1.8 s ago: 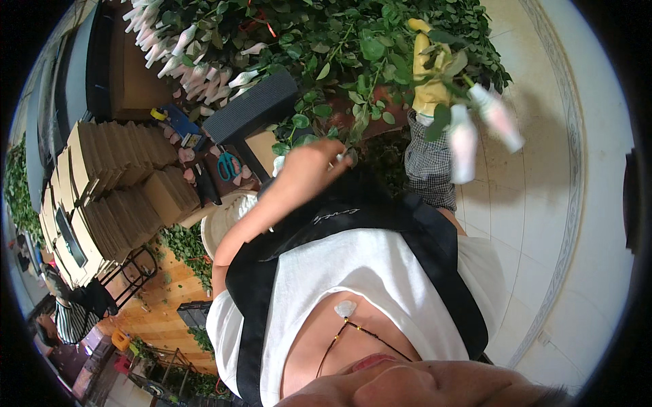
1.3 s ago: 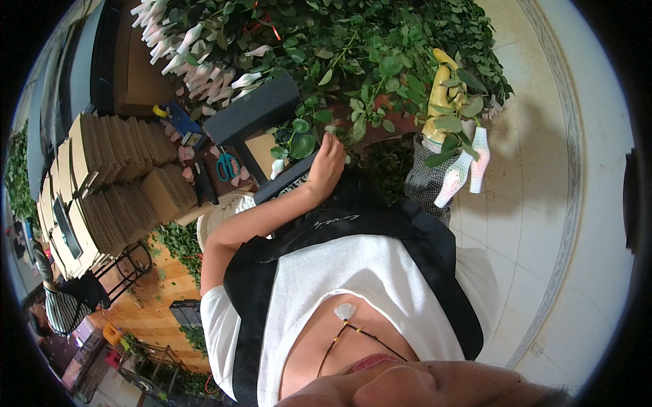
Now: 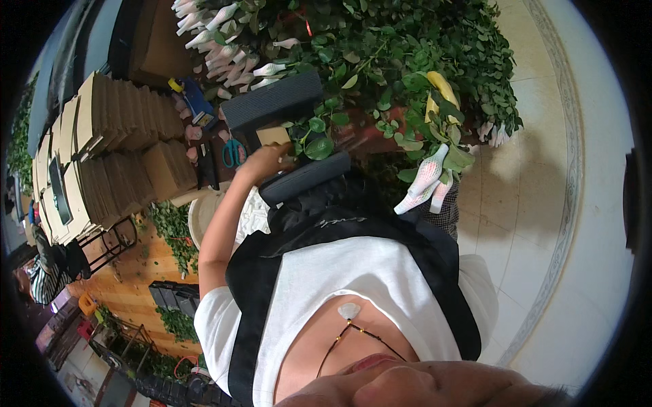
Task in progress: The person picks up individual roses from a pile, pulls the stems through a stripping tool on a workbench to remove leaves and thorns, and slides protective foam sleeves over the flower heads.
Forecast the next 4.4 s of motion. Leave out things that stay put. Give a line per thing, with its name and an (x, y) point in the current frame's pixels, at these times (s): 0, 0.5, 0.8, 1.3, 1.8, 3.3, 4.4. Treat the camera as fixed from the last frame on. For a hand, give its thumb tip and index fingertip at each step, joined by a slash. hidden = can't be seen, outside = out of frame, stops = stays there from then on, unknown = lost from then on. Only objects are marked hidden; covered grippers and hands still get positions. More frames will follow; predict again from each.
bunch of pink roses in foam sleeves: (436, 124) (386, 128) (498, 122) (561, 123) (511, 102) hidden hidden
leafy pink rose: (331, 130) (373, 135) (485, 123) (557, 127) hidden hidden hidden
left hand: (290, 159)/(286, 149) (367, 169)/(354, 158) (315, 133)/(310, 117) (291, 157)/(280, 153) (281, 195)/(286, 173) (294, 158)/(290, 157) (290, 165)/(293, 150)
right hand: (412, 92)/(421, 73) (366, 117)/(361, 96) (497, 123)/(505, 109) (563, 126)/(561, 121) (499, 74)/(510, 73) (350, 75)/(341, 49) (358, 140)/(350, 127)

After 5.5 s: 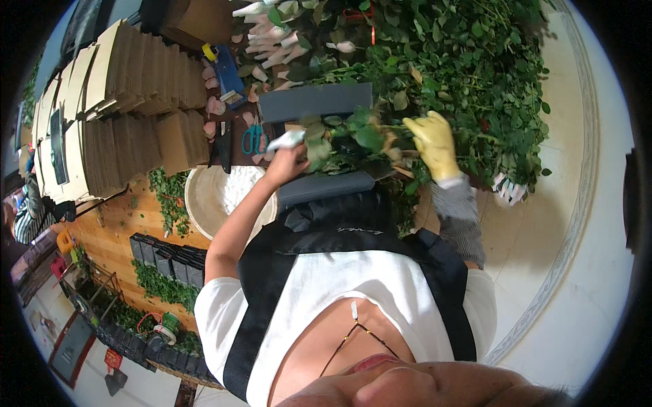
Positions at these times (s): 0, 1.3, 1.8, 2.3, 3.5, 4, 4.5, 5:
leafy pink rose: (377, 129) (365, 147) (365, 147) (365, 147) hidden hidden hidden hidden
leafy pink rose: hidden (415, 42) (404, 89) (377, 128) (375, 132) hidden hidden hidden
leafy pink rose: hidden hidden hidden hidden hidden hidden (382, 21) (386, 123)
left hand: (309, 162)/(307, 149) (300, 164)/(304, 150) (310, 162)/(307, 148) (308, 162)/(303, 143) (313, 166)/(305, 137) stops
right hand: (415, 126)/(409, 123) (421, 60)/(424, 43) (455, 81)/(443, 68) (397, 131)/(394, 127) (407, 92)/(407, 79) (401, 131)/(406, 127) (417, 54)/(415, 51) (426, 128)/(417, 116)

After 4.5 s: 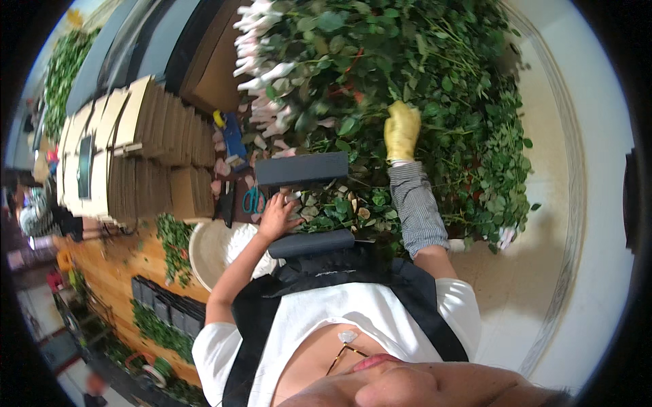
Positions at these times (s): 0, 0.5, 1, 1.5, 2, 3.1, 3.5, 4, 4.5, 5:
leafy pink rose: (367, 92) (374, 186) (370, 186) hidden hidden hidden hidden hidden hidden hidden
white foam net sleeve: hidden hidden hidden (296, 229) (281, 228) hidden hidden hidden hidden hidden
white foam net sleeve: hidden hidden hidden (292, 216) (292, 216) (255, 209) hidden hidden hidden hidden
white foam net sleeve: hidden (289, 199) (292, 188) (277, 190) (277, 190) (277, 190) (277, 190) (277, 190) (276, 196) (223, 258)
left hand: (301, 219)/(298, 201) (306, 217)/(299, 196) (307, 217)/(298, 201) (277, 214)/(281, 220) (270, 223)/(274, 223) (250, 213)/(253, 214) (297, 201)/(294, 202) (294, 199)/(290, 201) (287, 194)/(284, 196) (224, 256)/(214, 259)
right hand: (398, 119)/(396, 116) (409, 187)/(401, 177) (397, 187)/(398, 184) (315, 230)/(306, 218) (316, 229)/(322, 223) (316, 217)/(318, 211) (316, 204)/(322, 199) (322, 197)/(331, 197) (323, 193)/(322, 179) (321, 189)/(327, 186)

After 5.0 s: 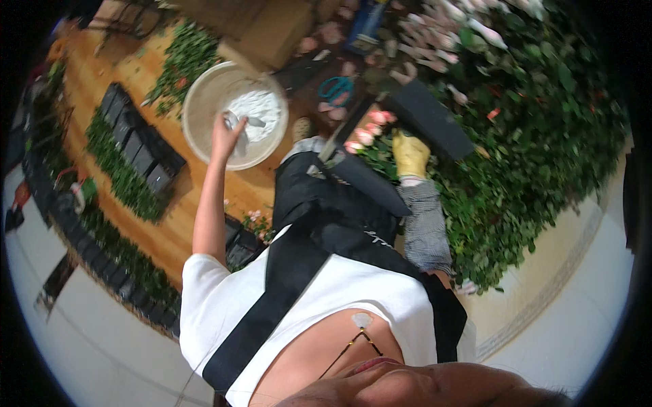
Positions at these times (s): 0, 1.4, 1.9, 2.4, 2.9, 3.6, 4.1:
left hand: (245, 118)/(228, 113) (376, 169)/(369, 158) (375, 162)/(368, 150) (374, 161)/(368, 148) (375, 160)/(371, 151) (374, 149)/(370, 129) (379, 139)/(367, 113)
right hand: (395, 131)/(399, 132) (379, 146)/(379, 141) (379, 139)/(384, 133) (377, 138)/(380, 123) (390, 130)/(392, 117) (403, 135)/(401, 117) (457, 19)/outside

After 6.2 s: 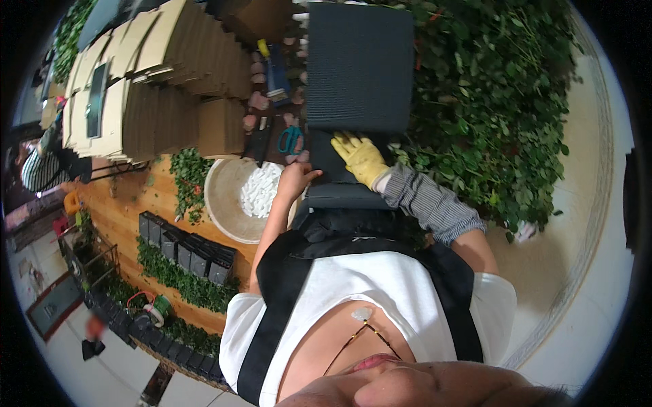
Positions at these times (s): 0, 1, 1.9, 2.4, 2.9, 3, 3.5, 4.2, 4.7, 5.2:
small brown cardboard piece: hidden (297, 158) (330, 157) (329, 149) (330, 146) (331, 145) (334, 142) stops
leafy pink rose: hidden hidden hidden hidden (474, 98) (502, 96) (518, 74) (402, 166) (404, 168) (394, 173)
leafy pink rose: hidden hidden hidden hidden hidden hidden (475, 101) (452, 108) stops
left hand: (320, 172)/(307, 174) (305, 146)/(310, 149) (330, 166)/(328, 161) (331, 168)/(329, 161) (334, 170)/(328, 159) (337, 168)/(330, 160) (346, 163)/(338, 158) (336, 164)/(339, 151) (328, 169)/(338, 161) (325, 172)/(333, 163)
right hand: (349, 163)/(335, 141) (332, 152)/(327, 137) (336, 153)/(333, 141) (423, 112)/(423, 92) (479, 99)/(478, 102) (510, 104)/(508, 102) (533, 88)/(538, 81) (423, 175)/(419, 169) (416, 174)/(420, 164) (408, 172)/(404, 171)

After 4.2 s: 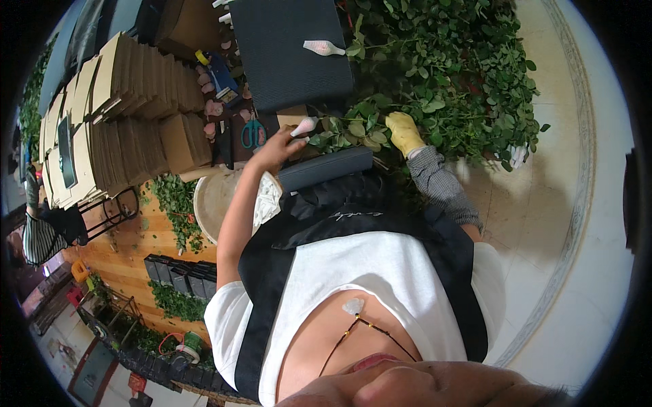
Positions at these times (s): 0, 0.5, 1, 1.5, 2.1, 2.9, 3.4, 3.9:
dark corrugated wrapping sheet: (298, 76) (298, 76) (298, 76) (298, 76) (298, 76) (298, 76) (286, 53) (303, 75)
leafy pink rose: (392, 48) (392, 48) (392, 48) (392, 48) (422, 22) (385, 42) hidden hidden
left hand: (304, 144)/(303, 131) (297, 152)/(304, 140) (295, 155)/(300, 144) (297, 157)/(301, 144) (297, 157)/(300, 148) (300, 150)/(300, 142) stops
right hand: (395, 129)/(389, 124) (386, 129)/(387, 118) (376, 130)/(373, 129) (384, 129)/(374, 118) (432, 28)/(428, 6) (379, 45)/(377, 41) (311, 50)/(291, 35) outside

